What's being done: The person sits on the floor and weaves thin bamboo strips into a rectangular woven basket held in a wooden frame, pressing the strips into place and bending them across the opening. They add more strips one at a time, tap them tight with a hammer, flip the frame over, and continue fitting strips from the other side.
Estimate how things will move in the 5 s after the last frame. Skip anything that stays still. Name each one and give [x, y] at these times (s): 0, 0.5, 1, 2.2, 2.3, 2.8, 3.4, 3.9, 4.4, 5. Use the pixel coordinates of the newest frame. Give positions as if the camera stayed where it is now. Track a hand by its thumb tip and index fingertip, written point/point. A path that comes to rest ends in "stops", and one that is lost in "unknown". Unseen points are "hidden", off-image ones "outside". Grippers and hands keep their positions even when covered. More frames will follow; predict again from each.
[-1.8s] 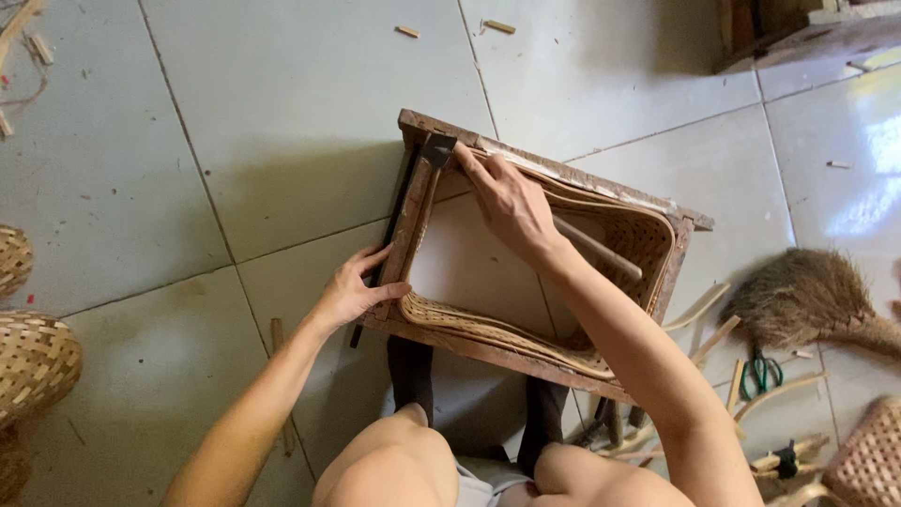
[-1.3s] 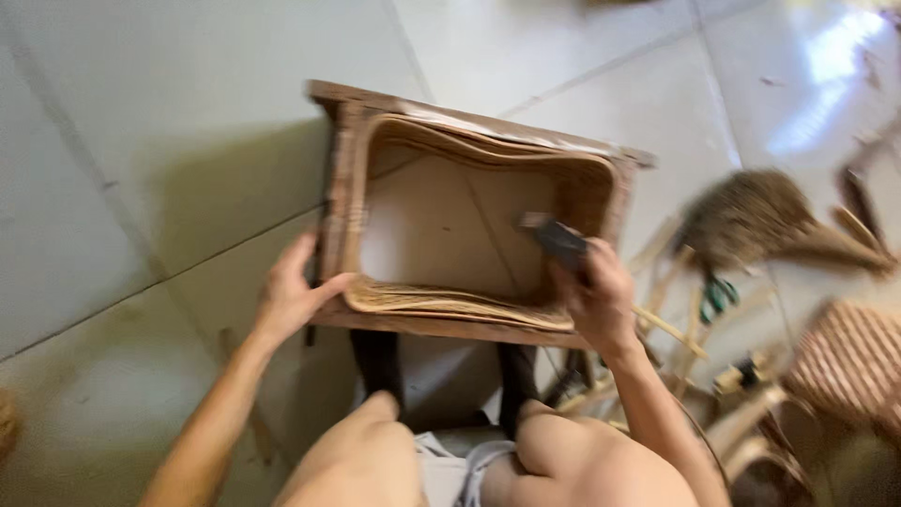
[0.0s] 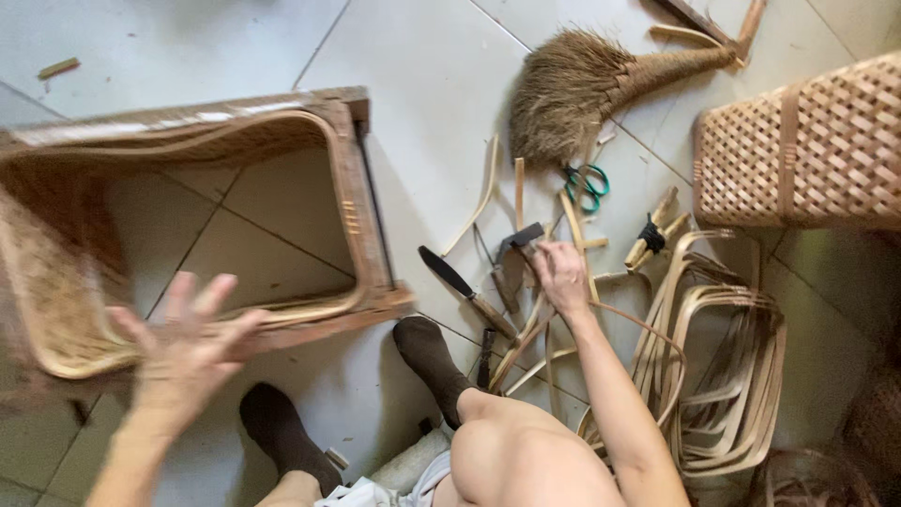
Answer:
wooden frame holding a woven basket: [190, 246] [167, 222] [231, 261] [259, 272] [261, 267] [212, 310] [214, 300] stops
hammer with wooden handle: [532, 275] [501, 257] stops
long bamboo strip: hidden [575, 240] [565, 255] [630, 285] [660, 268] [72, 336] [112, 268] [149, 256] [206, 260] [241, 258]
left hand: [241, 374]/[259, 313] [293, 354]/[299, 293] [340, 396]/[333, 367] [424, 310]/[395, 295] [424, 297]/[399, 291] [395, 259]/[378, 231] [377, 269]/[367, 256] [363, 265]/[359, 258] [355, 262]/[346, 252] [344, 250]/[342, 254]
right hand: [537, 254]/[540, 241] [574, 268]/[583, 267] [587, 287]/[594, 279] [685, 268]/[690, 269] [787, 225]/[753, 259] [4, 164]/[40, 137] [107, 148]/[156, 143] [151, 168]/[171, 149] [183, 200]/[184, 191] [288, 176]/[268, 151]

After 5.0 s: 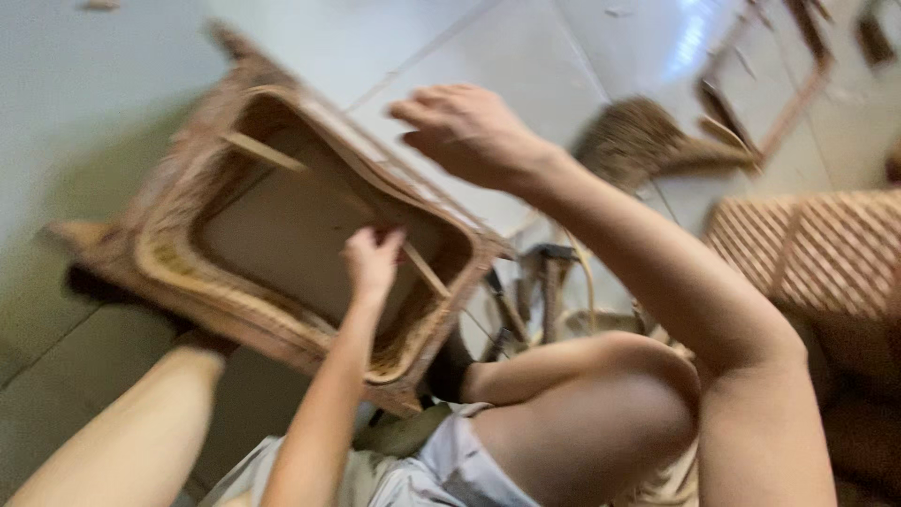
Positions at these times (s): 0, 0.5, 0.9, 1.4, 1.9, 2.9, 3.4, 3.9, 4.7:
wooden frame holding a woven basket: [298, 232] [303, 264] [289, 250] [307, 233] [310, 235] [310, 235] [310, 235] [313, 238] [324, 143]
long bamboo strip: hidden [573, 292] [530, 314] [608, 249] [335, 202] [329, 230] [339, 202] stops
left hand: [403, 225]/[396, 229] [398, 345]/[391, 322] [378, 365]/[374, 347] [410, 328]/[409, 317] [428, 295]/[426, 279] [388, 258]/[388, 263] [342, 210]/[326, 197] unknown
right hand: [411, 143]/[401, 116] [581, 255]/[582, 250] [550, 268]/[555, 263] [679, 129]/[673, 129] [255, 160]/[267, 153] [254, 189]/[246, 173] [380, 229]/[377, 209] [367, 327]/[334, 276] [455, 243]/[440, 230]

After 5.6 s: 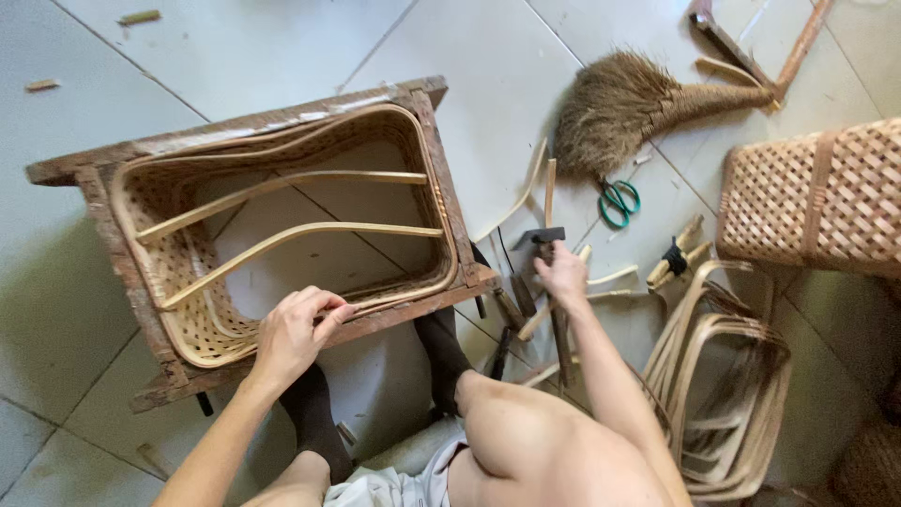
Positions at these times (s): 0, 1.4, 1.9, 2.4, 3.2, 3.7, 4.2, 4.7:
wooden frame holding a woven basket: [282, 237] [278, 232] [275, 234] [285, 229] [288, 224] [278, 218] [285, 221] [266, 215]
hammer with wooden handle: [556, 296] [501, 283] [586, 242] [555, 229] stops
short bamboo strip: [549, 197] [549, 197] [549, 197] [540, 211] [370, 204] [377, 199] [376, 205] [371, 196]
left hand: [352, 311]/[342, 309] [353, 306]/[340, 301] [363, 340]/[351, 298] [370, 339]/[359, 295] [374, 337]/[362, 299] [326, 133]/[312, 111] [317, 126]/[305, 121] [340, 298]/[326, 279]
right hand: [533, 256]/[547, 241] [495, 277]/[491, 262] [579, 227]/[603, 212] [540, 134]/[544, 134] [371, 100]/[366, 117] [352, 112]/[362, 113] [339, 136]/[346, 134] [513, 102]/[524, 95]

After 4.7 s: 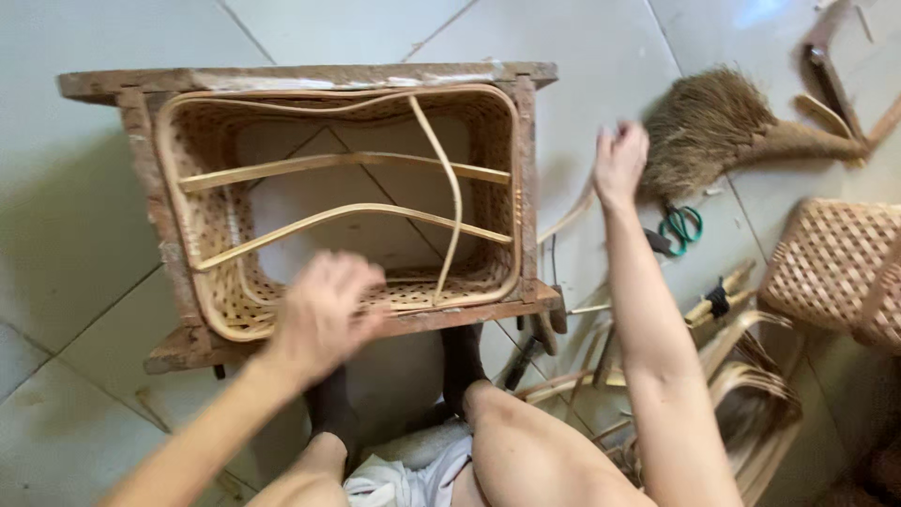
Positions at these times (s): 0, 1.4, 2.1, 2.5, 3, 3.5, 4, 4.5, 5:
wooden frame holding a woven basket: [338, 208] [338, 208] [347, 190] [349, 190] [349, 221] [332, 241] [350, 221] [362, 225] [352, 222]
short curved bamboo strip: [580, 206] [417, 209] [408, 206] [403, 220] stops
short bamboo strip: hidden hidden hidden hidden hidden [639, 322] [685, 301] [398, 230] [396, 222]
left hand: [386, 294]/[376, 272] [360, 112]/[352, 87] [359, 84]/[351, 83] [298, 90]/[298, 76] [286, 97]/[288, 101] [270, 237]/[272, 226] [360, 357]/[348, 326] [372, 354]/[350, 329] [353, 290]/[338, 269]
right hand: [605, 111]/[617, 104] [396, 103]/[403, 105] [378, 120]/[385, 114] [329, 86]/[301, 16] [369, 99]/[348, 34] [653, 277]/[663, 274] [702, 240]/[713, 215] [377, 122]/[373, 126] [351, 118]/[359, 128]

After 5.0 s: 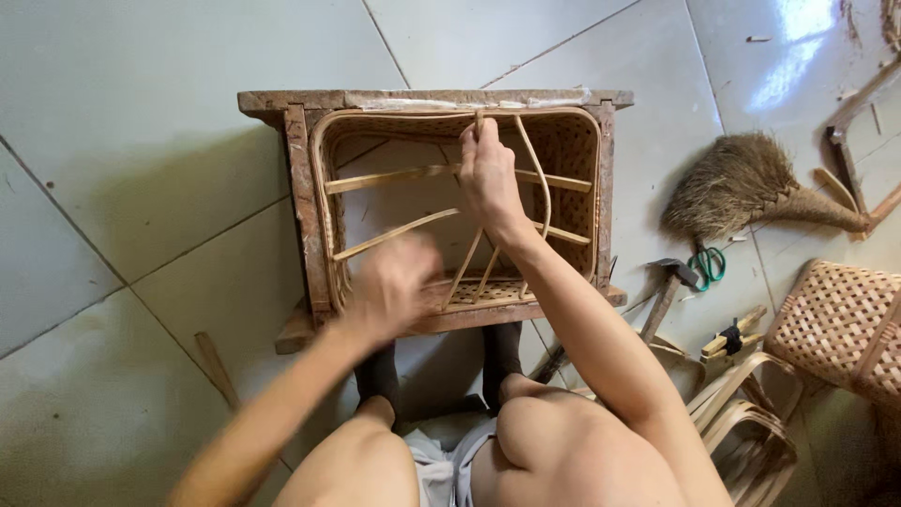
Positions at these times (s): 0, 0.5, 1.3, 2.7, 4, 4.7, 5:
wooden frame holding a woven basket: [453, 214] [454, 213] [410, 224] [461, 207] [397, 217] [456, 197] [463, 190]
hammer with wooden handle: [662, 303] [662, 303] [662, 303] [662, 303] [647, 332] [630, 204] [414, 134]
left hand: [442, 274]/[432, 253] [436, 114]/[434, 107] [333, 138]/[330, 122] [373, 115]/[369, 107] [300, 312]/[282, 263] [332, 270]/[308, 236] [339, 265]/[305, 229]
right hand: [467, 127]/[468, 137] [451, 138]/[459, 133] [641, 277]/[640, 271] [396, 121]/[401, 124] [636, 316]/[656, 311] [606, 212]/[612, 175] [439, 156]/[431, 104]

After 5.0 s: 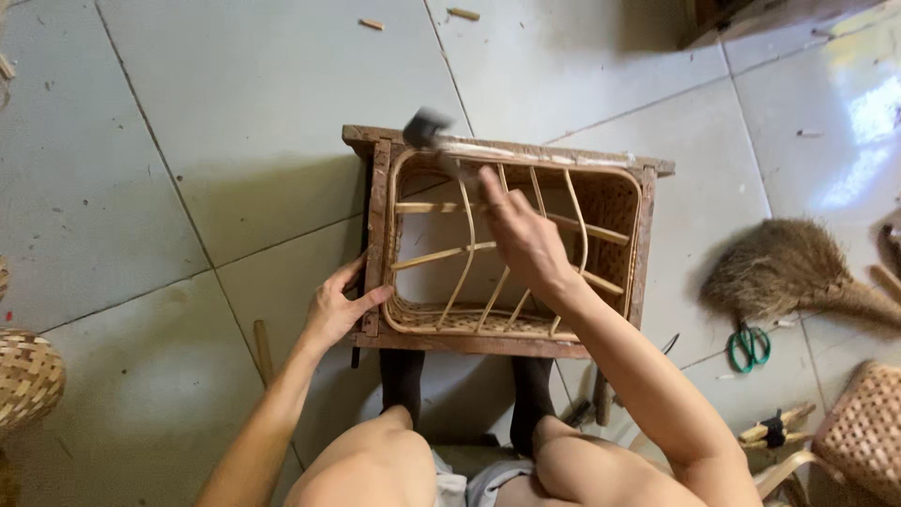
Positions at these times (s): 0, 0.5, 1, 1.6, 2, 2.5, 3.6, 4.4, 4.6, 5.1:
wooden frame holding a woven basket: [510, 242] [512, 244] [505, 247] [491, 257] [482, 257] [477, 257] [514, 241] stops
hammer with wooden handle: [476, 186] [530, 194] [549, 195] [708, 255] [687, 319] [693, 398] [472, 360] [453, 337] [452, 298] [451, 209]
left hand: [388, 292]/[365, 256] [389, 293]/[368, 256] [386, 296]/[363, 258] [377, 322]/[361, 285] [372, 323]/[353, 282] [369, 322]/[352, 283] [341, 276]/[362, 275] [334, 271]/[367, 274] [350, 278]/[366, 270] [389, 304]/[368, 268]
right hand: [493, 209]/[493, 164] [544, 231]/[546, 179] [561, 233]/[562, 184] [682, 278]/[708, 243] [668, 348]/[694, 315] [668, 419]/[694, 393] [502, 374]/[474, 344] [493, 339]/[454, 305] [485, 319]/[460, 278] [479, 235]/[466, 192]

